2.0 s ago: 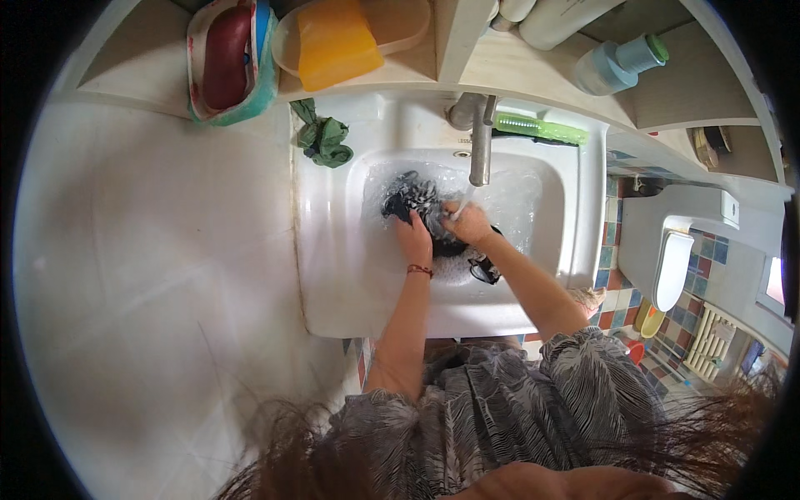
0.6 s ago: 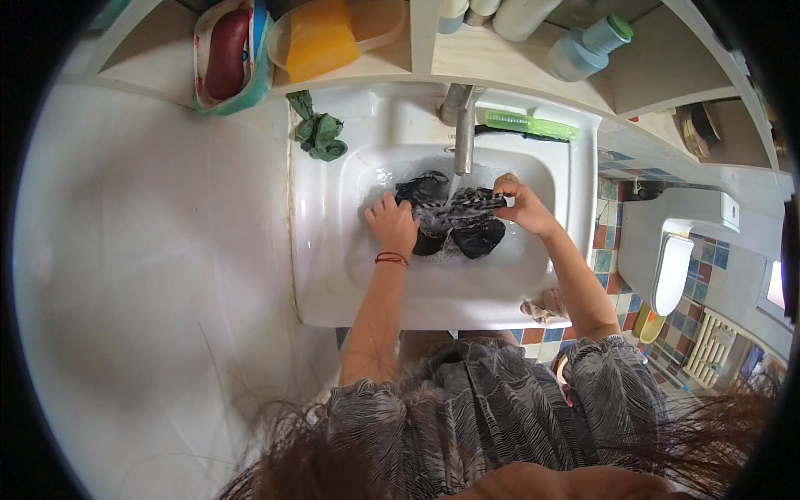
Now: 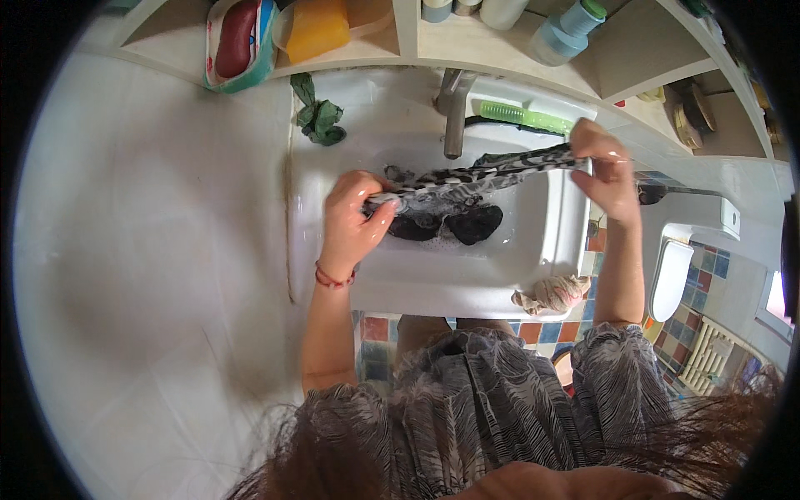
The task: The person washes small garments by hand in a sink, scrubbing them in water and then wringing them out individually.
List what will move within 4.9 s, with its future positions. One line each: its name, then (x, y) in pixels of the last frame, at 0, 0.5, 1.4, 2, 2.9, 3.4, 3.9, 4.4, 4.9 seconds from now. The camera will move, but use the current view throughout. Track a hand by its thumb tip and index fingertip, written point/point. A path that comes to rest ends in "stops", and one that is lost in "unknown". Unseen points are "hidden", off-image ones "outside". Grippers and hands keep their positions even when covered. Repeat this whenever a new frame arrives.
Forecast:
black and white patterned garment: (469, 181) (447, 187) (442, 192) (449, 195) (427, 180) (450, 177) (443, 179) (464, 187) (466, 196)
left hand: (393, 204)/(378, 199) (412, 219)/(411, 218) (415, 198)/(414, 192) (372, 215)/(374, 207) (430, 219)/(429, 205) (414, 220)/(414, 213) (428, 210)/(423, 200) (404, 190)/(404, 182) (445, 193)/(434, 186)
right hand: (570, 178)/(573, 163) (486, 201)/(481, 195) (472, 188)/(469, 178) (533, 182)/(531, 174) (470, 207)/(467, 195) (505, 165)/(511, 157) (472, 207)/(473, 196) (514, 185)/(511, 169) (491, 207)/(487, 186)

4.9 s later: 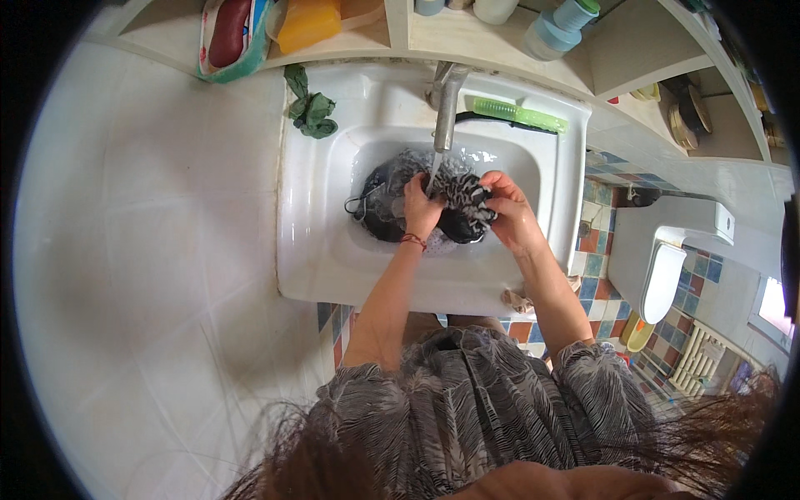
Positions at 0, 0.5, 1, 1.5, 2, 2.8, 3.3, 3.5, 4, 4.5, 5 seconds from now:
black and white patterned garment: (460, 195) (456, 186) (438, 177) (429, 196) (459, 196) (419, 190) (443, 187) (404, 191) (424, 196) (415, 193) (408, 187)
left hand: (437, 192)/(426, 184) (389, 196)/(386, 188) (357, 184)/(353, 168) (413, 190)/(402, 182) (365, 204)/(353, 196) (397, 196)/(395, 189) (358, 215)/(336, 203) (417, 210)/(400, 193) (405, 227)/(395, 209) (399, 191)/(384, 185) (380, 191)/(403, 187)
right hand: (487, 206)/(483, 184) (514, 184)/(507, 167) (504, 164)/(494, 142) (456, 204)/(443, 187) (543, 221)/(526, 169) (458, 201)/(445, 179) (517, 226)/(510, 157) (420, 237)/(409, 175) (448, 196)/(449, 179) (441, 203)/(444, 186) (369, 229)/(374, 211)

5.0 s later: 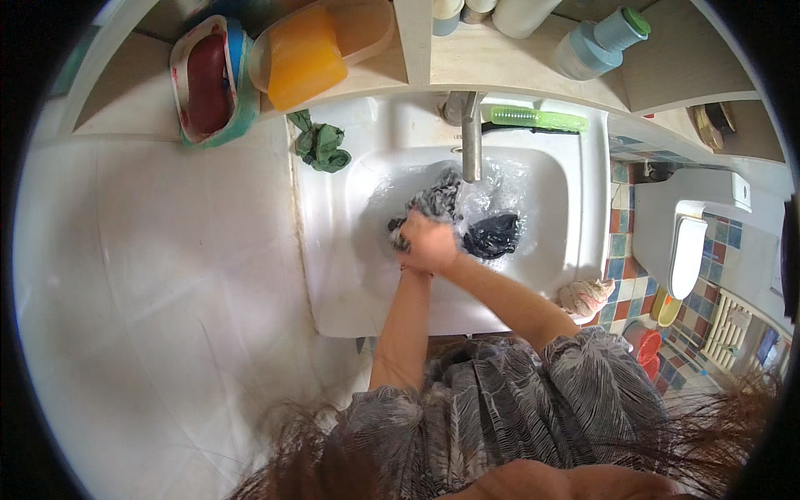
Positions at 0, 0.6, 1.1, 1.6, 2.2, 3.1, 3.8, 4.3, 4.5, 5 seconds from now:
black and white patterned garment: (435, 204) (444, 212) (432, 220) (449, 208) (441, 217) (423, 224) (444, 207) (446, 217) (442, 225) (441, 218)
left hand: (406, 211)/(428, 202) (410, 200)/(407, 197) (411, 213)/(426, 203) (426, 193)/(415, 190) (408, 208)/(428, 202) (405, 218)/(426, 210) (425, 195)/(451, 193) (411, 209)/(422, 203) (425, 207)/(409, 199) (415, 205)/(441, 198)
right hand: (402, 253)/(404, 233) (462, 195)/(468, 194) (429, 205)/(442, 195) (471, 202)/(480, 190) (464, 192)/(468, 177) (416, 224)/(426, 206) (446, 235)/(452, 216) (465, 190)/(470, 174) (460, 216)/(455, 200) (405, 270)/(407, 259)

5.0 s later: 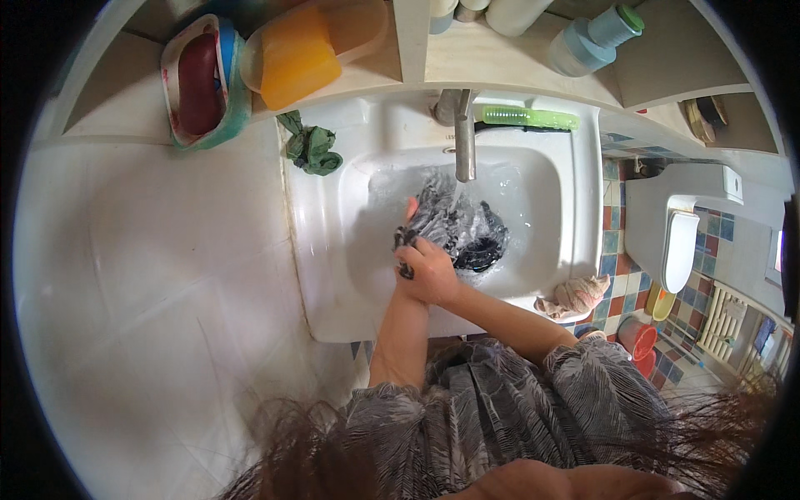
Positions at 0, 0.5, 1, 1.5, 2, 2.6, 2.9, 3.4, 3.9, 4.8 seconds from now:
black and white patterned garment: (435, 219) (432, 209) (438, 218) (429, 213) (436, 214) (435, 222) (434, 203) (437, 214) (442, 206) (479, 207)
left hand: (409, 207)/(434, 200) (428, 212)/(408, 200) (410, 201)/(437, 194) (414, 211)/(398, 203) (406, 192)/(436, 183) (419, 209)/(407, 199) (408, 193)/(434, 186) (412, 206)/(410, 199) (430, 218)/(414, 187) (472, 217)/(469, 202)
right hand: (400, 272)/(402, 261) (451, 224)/(448, 213) (415, 276)/(416, 258) (446, 212)/(443, 204) (423, 256)/(424, 245) (451, 222)/(451, 211) (434, 233)/(440, 216) (455, 188)/(461, 183) (475, 202)/(476, 186) (509, 226)/(486, 184)

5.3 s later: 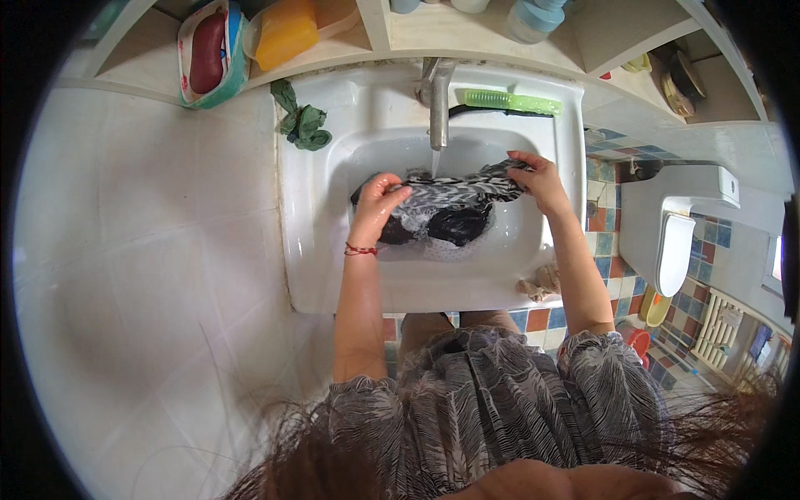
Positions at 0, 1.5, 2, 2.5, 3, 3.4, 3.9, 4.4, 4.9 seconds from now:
black and white patterned garment: (456, 191) (444, 177) (456, 169) (441, 189) (447, 175) (447, 180) (438, 194) (451, 194) (484, 202)
left hand: (407, 188)/(402, 186) (421, 192)/(405, 186) (376, 176)/(371, 181) (424, 189)/(417, 185) (389, 189)/(388, 187) (394, 182)/(388, 182) (426, 195)/(420, 186) (456, 201)/(432, 169) (480, 219)/(477, 195)
right hand: (510, 176)/(508, 151) (479, 185)/(482, 174) (542, 150)/(528, 134) (450, 194)/(452, 170) (511, 151)/(511, 146) (494, 155)/(489, 145) (452, 202)/(445, 180) (475, 210)/(462, 196) (494, 177)/(467, 179)

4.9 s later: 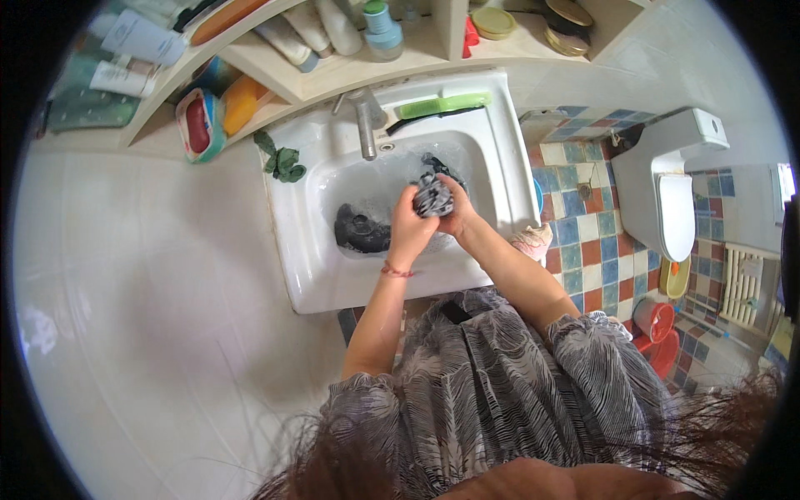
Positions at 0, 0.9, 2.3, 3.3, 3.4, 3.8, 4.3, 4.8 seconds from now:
black and white patterned garment: (432, 196) (466, 206) (530, 118) (542, 150) (542, 152) (535, 149) (540, 145) (555, 156)
left hand: (426, 211)/(419, 191) (453, 183)/(468, 177) (517, 214)/(507, 171) (503, 235)/(516, 206) (502, 233)/(518, 206) (505, 220)/(503, 184) (500, 184)/(494, 151) (430, 184)/(440, 187)
right hand: (441, 174)/(419, 181) (470, 194)/(458, 209) (529, 126)/(522, 128) (542, 160)/(535, 156) (541, 162)/(533, 157) (534, 163)/(533, 151) (538, 159)/(537, 150) (557, 165)/(553, 163)

